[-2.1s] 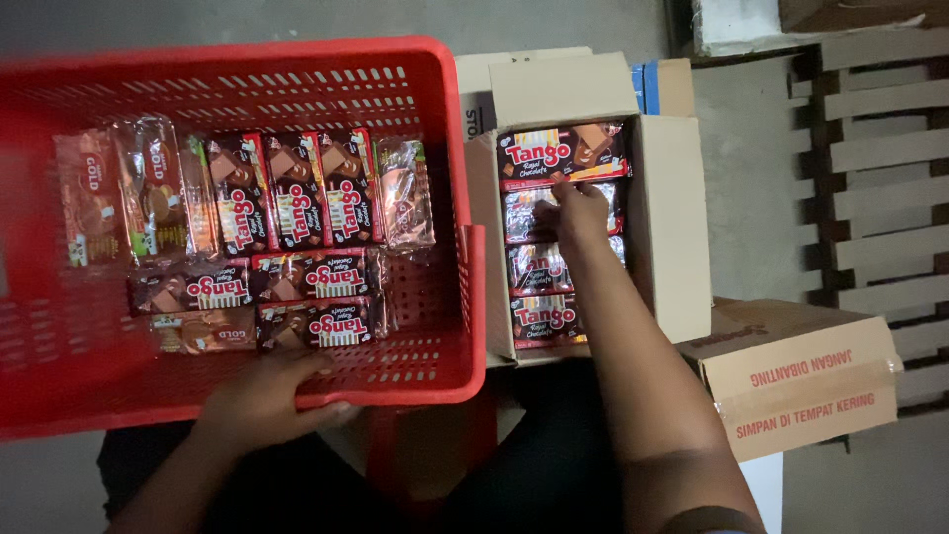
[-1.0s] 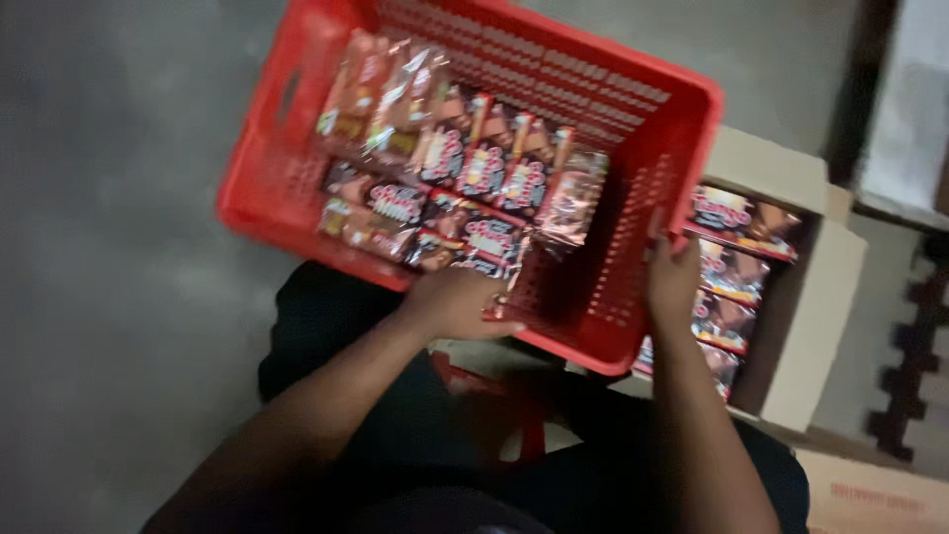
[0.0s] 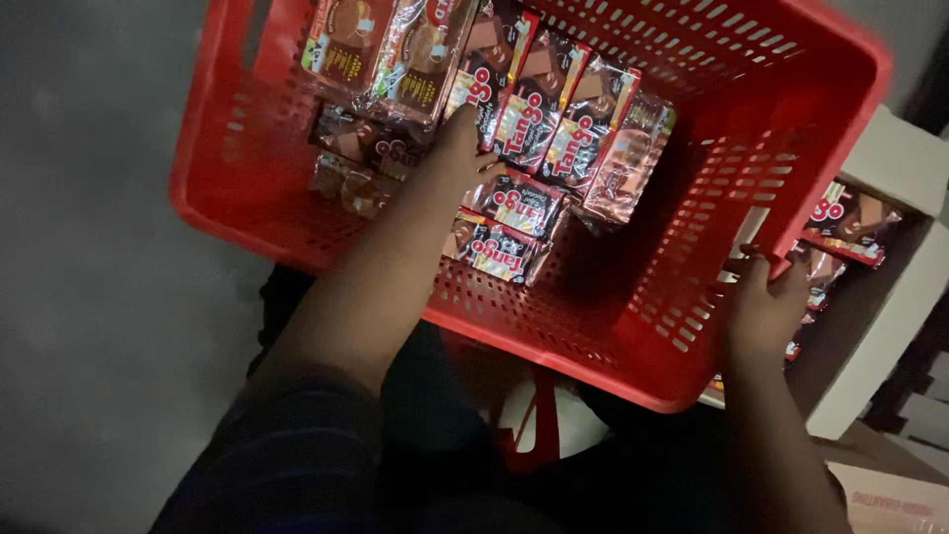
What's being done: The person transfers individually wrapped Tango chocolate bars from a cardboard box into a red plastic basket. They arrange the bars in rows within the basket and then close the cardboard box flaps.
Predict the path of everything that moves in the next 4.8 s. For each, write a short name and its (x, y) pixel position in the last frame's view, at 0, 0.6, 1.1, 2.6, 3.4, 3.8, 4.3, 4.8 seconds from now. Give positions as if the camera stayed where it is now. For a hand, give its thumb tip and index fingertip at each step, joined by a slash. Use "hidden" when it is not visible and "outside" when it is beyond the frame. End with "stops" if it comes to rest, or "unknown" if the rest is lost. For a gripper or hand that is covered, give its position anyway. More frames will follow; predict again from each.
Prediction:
red plastic basket: (526, 156) (528, 154) (511, 142) (536, 158) (539, 144) stops
Tango chocolate wafer pack: (488, 71) (498, 54) (528, 181) (842, 325) (797, 268) (804, 273) (813, 278) (815, 272)
left hand: (471, 109)/(475, 125) (493, 74)/(496, 88) (492, 214)/(488, 229) (546, 381)/(544, 337) (531, 367)/(550, 329) (541, 374)/(554, 334) (545, 377)/(553, 333) (569, 385)/(551, 348)
right hand: (761, 266)/(750, 249) (762, 262)/(751, 250) (750, 248)/(774, 242) (838, 356)/(840, 361) (794, 291)/(792, 297) (757, 299)/(823, 302) (757, 302)/(797, 268) (768, 284)/(774, 254)

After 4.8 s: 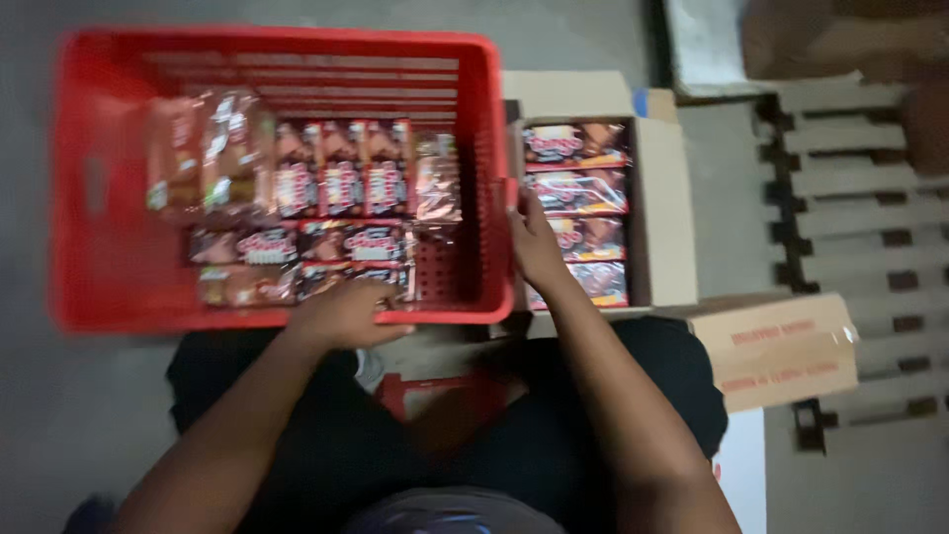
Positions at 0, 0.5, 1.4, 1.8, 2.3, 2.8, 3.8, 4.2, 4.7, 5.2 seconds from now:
red plastic basket: (285, 178) (294, 177) (294, 190) (292, 185) (281, 185) (275, 192) (293, 191) (310, 188) stops
Tango chocolate wafer pack: (387, 168) (387, 168) (400, 171) (395, 167) (371, 163) (393, 221) (618, 235) (578, 242) (580, 240) (582, 236)
left hand: (405, 332)/(388, 316) (383, 262)/(387, 259) (429, 192)/(423, 209) (431, 194)/(411, 213) (389, 169)/(373, 184) (351, 274)/(351, 270) (422, 295)/(414, 285) (410, 290)/(405, 288) stops
right hand: (508, 200)/(513, 183) (501, 194)/(508, 188) (499, 199)/(499, 199) (499, 195)/(499, 193) (495, 195)/(500, 198) (505, 237)/(509, 224) (614, 245)/(607, 254) (581, 249)/(605, 269) (547, 259)/(589, 259) (543, 253)/(609, 241)

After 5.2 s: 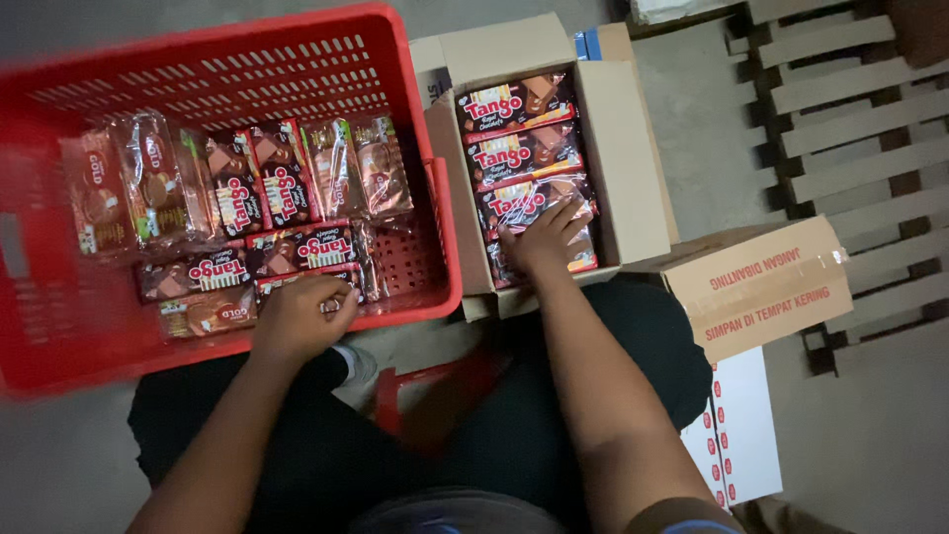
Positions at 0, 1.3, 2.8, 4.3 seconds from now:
red plastic basket: (215, 205) (253, 194) (221, 200) (194, 219)
Tango chocolate wafer pack: (282, 175) (282, 175) hidden (546, 244)
left hand: (355, 295)/(348, 298) (323, 226)/(332, 232) (273, 186)/(247, 180) (347, 292)/(337, 288)
right hand: (499, 227)/(567, 202) (459, 192)/(459, 181) (450, 190)/(465, 194) (558, 252)/(579, 254)

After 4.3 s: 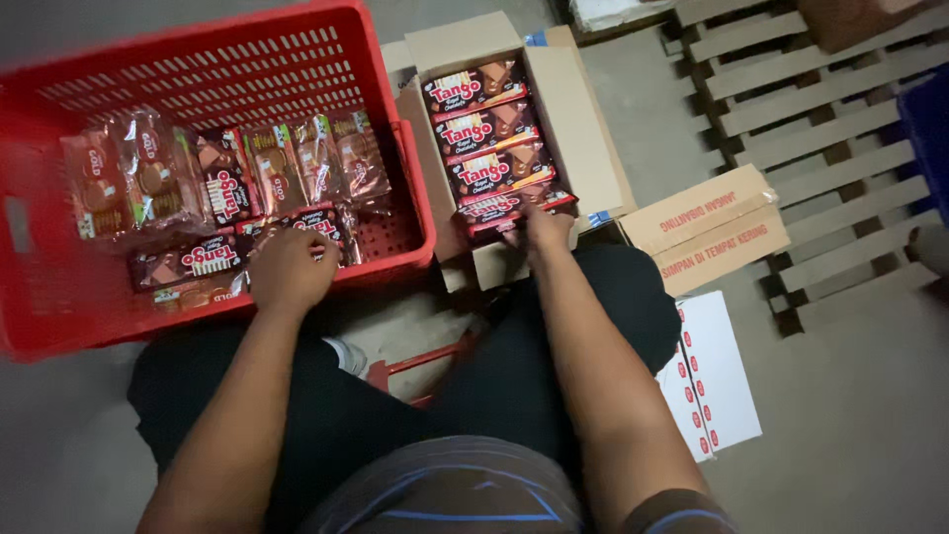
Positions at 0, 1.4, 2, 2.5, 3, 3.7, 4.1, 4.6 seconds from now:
red plastic basket: (200, 178) (223, 171) (231, 168) (228, 165) (199, 162) (226, 175) (245, 182) (229, 179)
left hand: (337, 247)/(328, 247) (342, 243)/(338, 243) (340, 241)/(337, 244) (338, 240)/(339, 246) (336, 236)/(335, 242) (307, 226)/(315, 219) (281, 229)/(281, 222) (290, 230)/(283, 216)
right hand: (524, 206)/(545, 211) (498, 227)/(533, 196) (490, 226)/(526, 176) (483, 235)/(516, 174) (424, 153)/(428, 145) (436, 152)/(442, 145) (467, 159)/(462, 154) (454, 156)/(441, 155)

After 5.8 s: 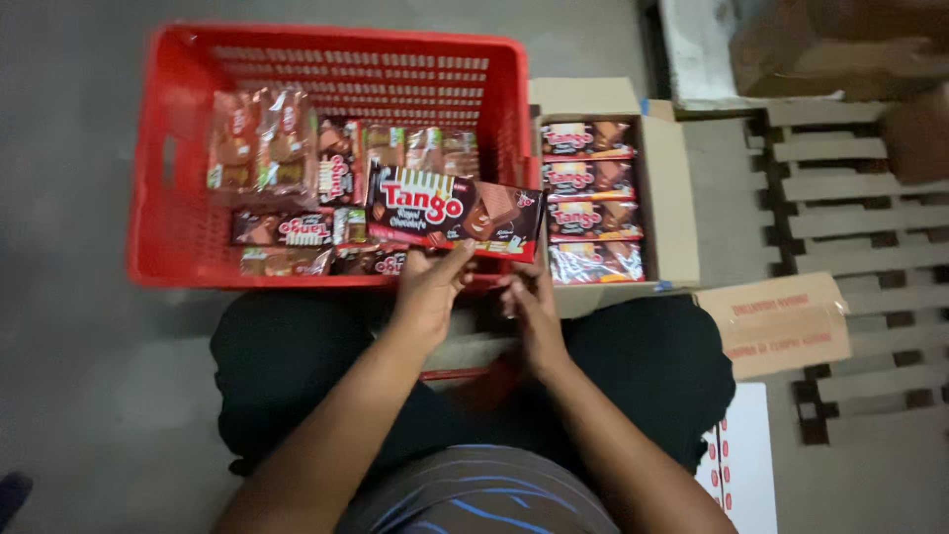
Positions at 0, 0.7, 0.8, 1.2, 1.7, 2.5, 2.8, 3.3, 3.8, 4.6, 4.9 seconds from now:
red plastic basket: (334, 160) (355, 164) (348, 165) (329, 166) (330, 172) (330, 177) (333, 175) (330, 168) (353, 167) stops
Tango chocolate wafer pack: (452, 212) (646, 241) (655, 228) (614, 167) (590, 140) stops
left hand: (475, 244)/(454, 233) (486, 303)/(487, 273) (459, 294)/(456, 260) (422, 288)/(430, 283) (418, 299)/(429, 286) (417, 307)/(430, 289) (434, 297)/(436, 288) (433, 300)/(428, 283) (435, 243)/(438, 244) (382, 183)/(360, 220) (381, 178)/(347, 207)
right hand: (517, 282)/(521, 268) (686, 254)/(669, 256) (696, 241)/(677, 244) (651, 180)/(635, 185) (604, 155)/(612, 168) (559, 163)/(613, 157) (558, 160)/(612, 155) (529, 156)/(529, 152) (539, 159)/(535, 159) (544, 154)/(541, 174) (550, 156)/(545, 175)

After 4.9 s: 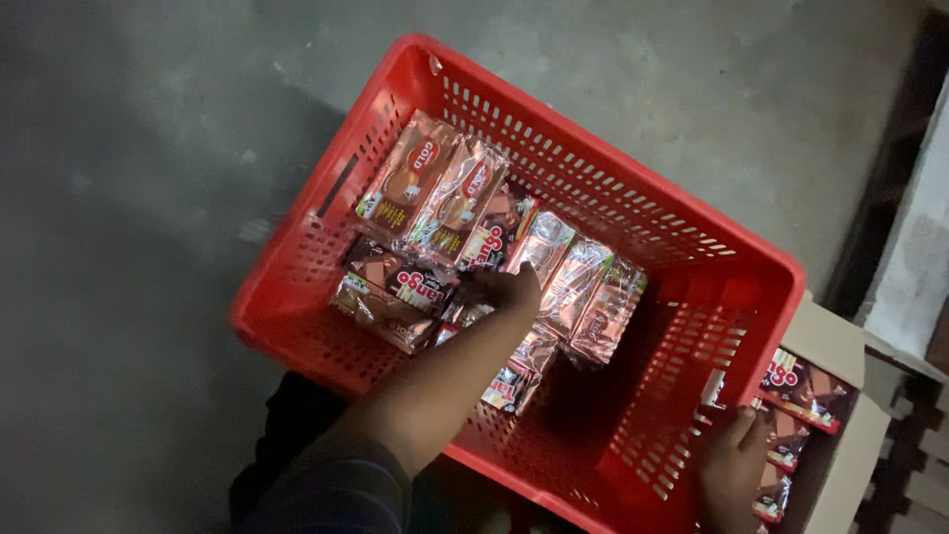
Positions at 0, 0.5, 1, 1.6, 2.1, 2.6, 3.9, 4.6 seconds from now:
red plastic basket: (516, 289) (506, 287) (499, 271) (524, 297) (524, 297) (516, 298) (520, 285) (502, 287)
Tango chocolate wafer pack: (497, 233) (499, 230) (569, 305) outside outside outside (783, 445) (796, 461)
left hand: (523, 265)/(470, 271) (465, 273)/(465, 268) (545, 318)/(525, 311) outside outside/(646, 506) (561, 533)/(564, 490) outside/(556, 479) (568, 507)/(552, 486)
right hand: (751, 411)/(722, 412) (746, 406)/(714, 408) (719, 387)/(717, 377) outside outside outside (719, 427)/(775, 450) (750, 426)/(767, 414)

